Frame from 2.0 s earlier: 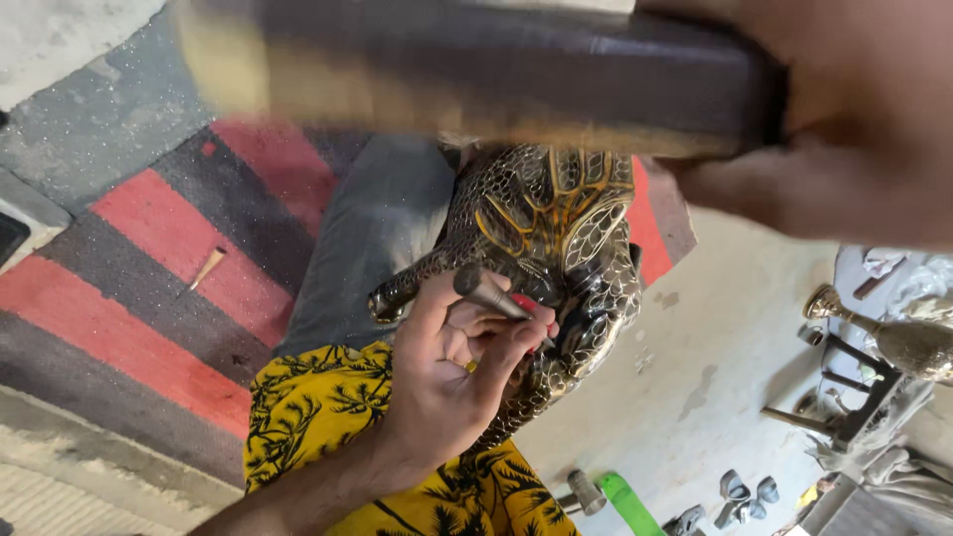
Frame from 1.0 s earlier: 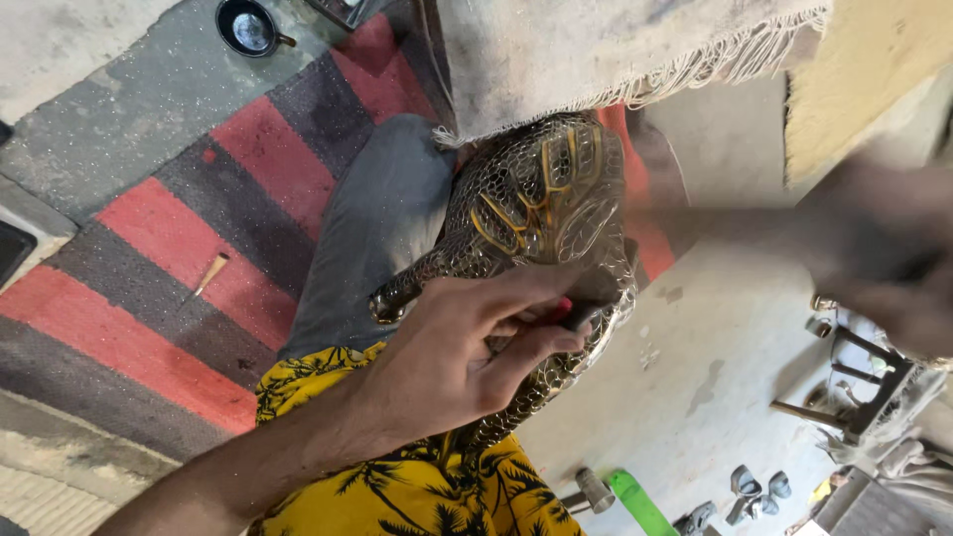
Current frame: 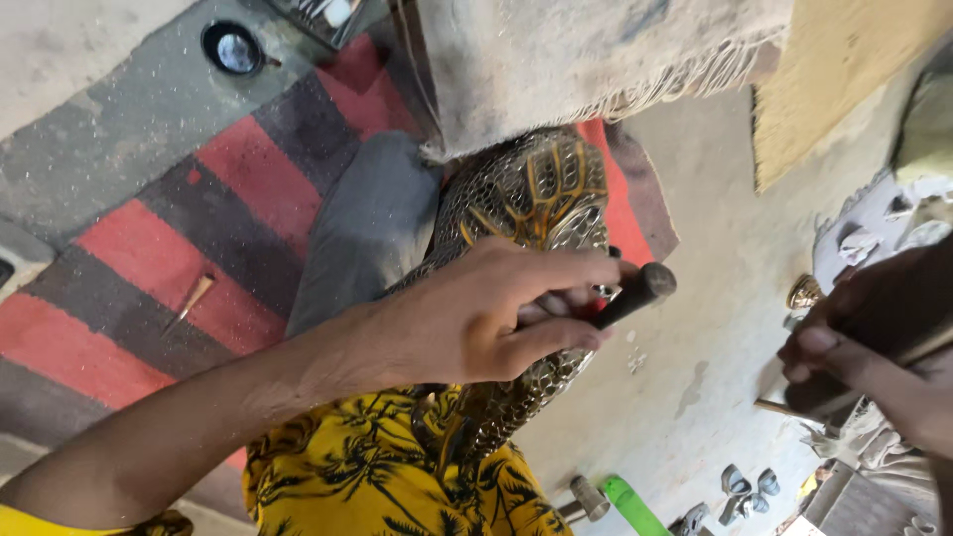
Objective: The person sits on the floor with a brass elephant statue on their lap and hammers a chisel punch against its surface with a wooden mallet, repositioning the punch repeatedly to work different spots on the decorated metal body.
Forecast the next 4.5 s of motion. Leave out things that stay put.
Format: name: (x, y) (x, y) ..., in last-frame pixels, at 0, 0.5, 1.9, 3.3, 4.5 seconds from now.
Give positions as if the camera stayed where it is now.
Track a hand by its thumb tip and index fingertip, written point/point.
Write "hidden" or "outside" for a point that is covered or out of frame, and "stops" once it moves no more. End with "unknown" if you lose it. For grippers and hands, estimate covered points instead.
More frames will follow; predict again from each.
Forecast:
metal chisel punch: (625, 301) (625, 341) (553, 282) (509, 276) (576, 285)
flat wooden mallet stick: (879, 339) (923, 329) (763, 106) (609, 181) (853, 246)
left hand: (602, 346)/(626, 283) (590, 371)/(643, 330) (546, 324)/(556, 269) (523, 318)/(511, 278) (568, 323)/(584, 273)
right hand: (818, 333)/(820, 332) (829, 338)/(846, 323) (750, 241)/(759, 198) (733, 204)/(700, 168) (793, 275)/(798, 286)

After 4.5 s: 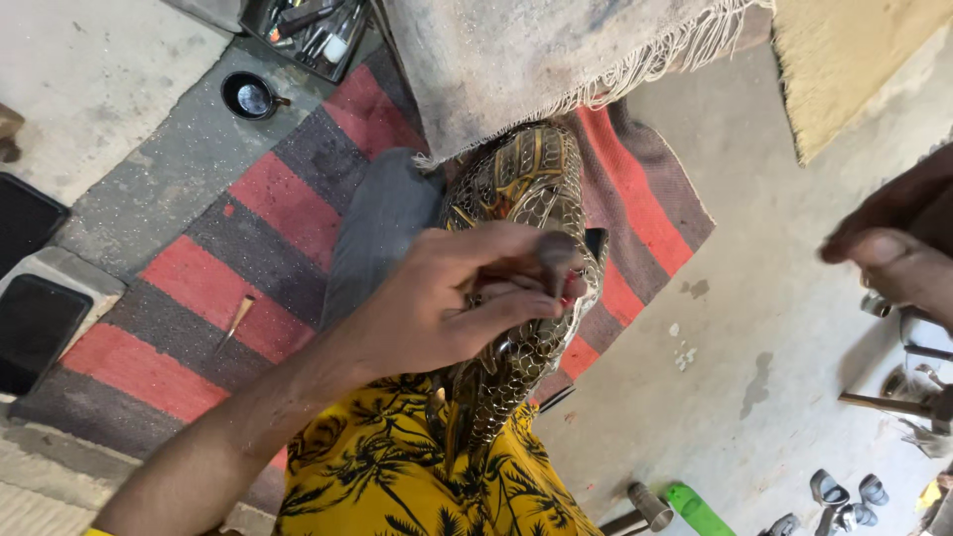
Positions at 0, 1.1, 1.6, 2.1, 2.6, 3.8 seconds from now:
metal chisel punch: (557, 268) (595, 293) (548, 257) (496, 265) (511, 269) (611, 308)
flat wooden mallet stick: (901, 205) (807, 257) (716, 116) (638, 128) (616, 53) (849, 315)
left hand: (552, 306)/(564, 257) (577, 330)/(611, 290) (547, 300)/(557, 256) (529, 302)/(506, 262) (531, 312)/(515, 267) (580, 336)/(623, 284)
right hand: (834, 245)/(844, 257) (840, 291)/(842, 268) (778, 193)/(801, 156) (789, 175)/(754, 136) (772, 182)/(731, 145) (791, 309)/(795, 302)

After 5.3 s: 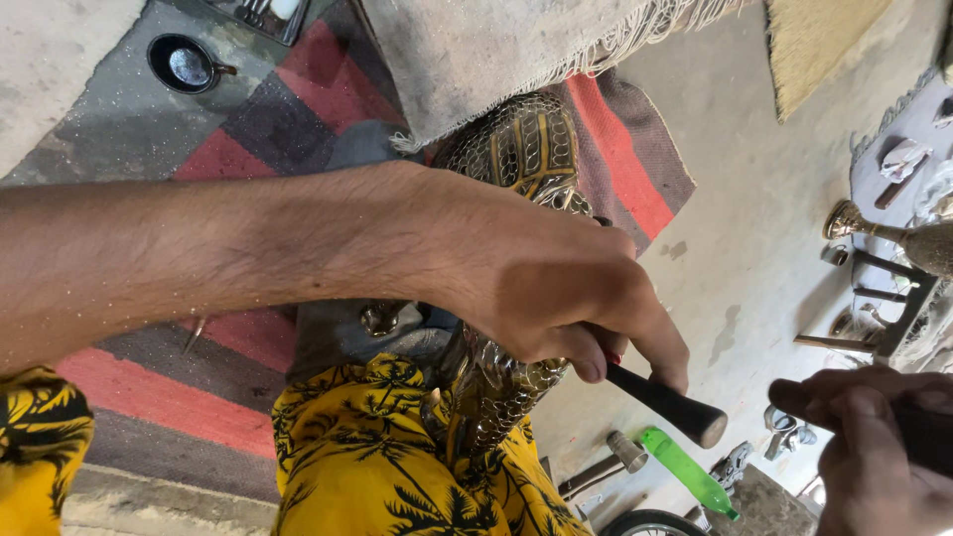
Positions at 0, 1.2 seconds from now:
flat wooden mallet stick: (871, 417) (760, 387)
right hand: (835, 389)/(836, 405) (680, 358)/(701, 366)

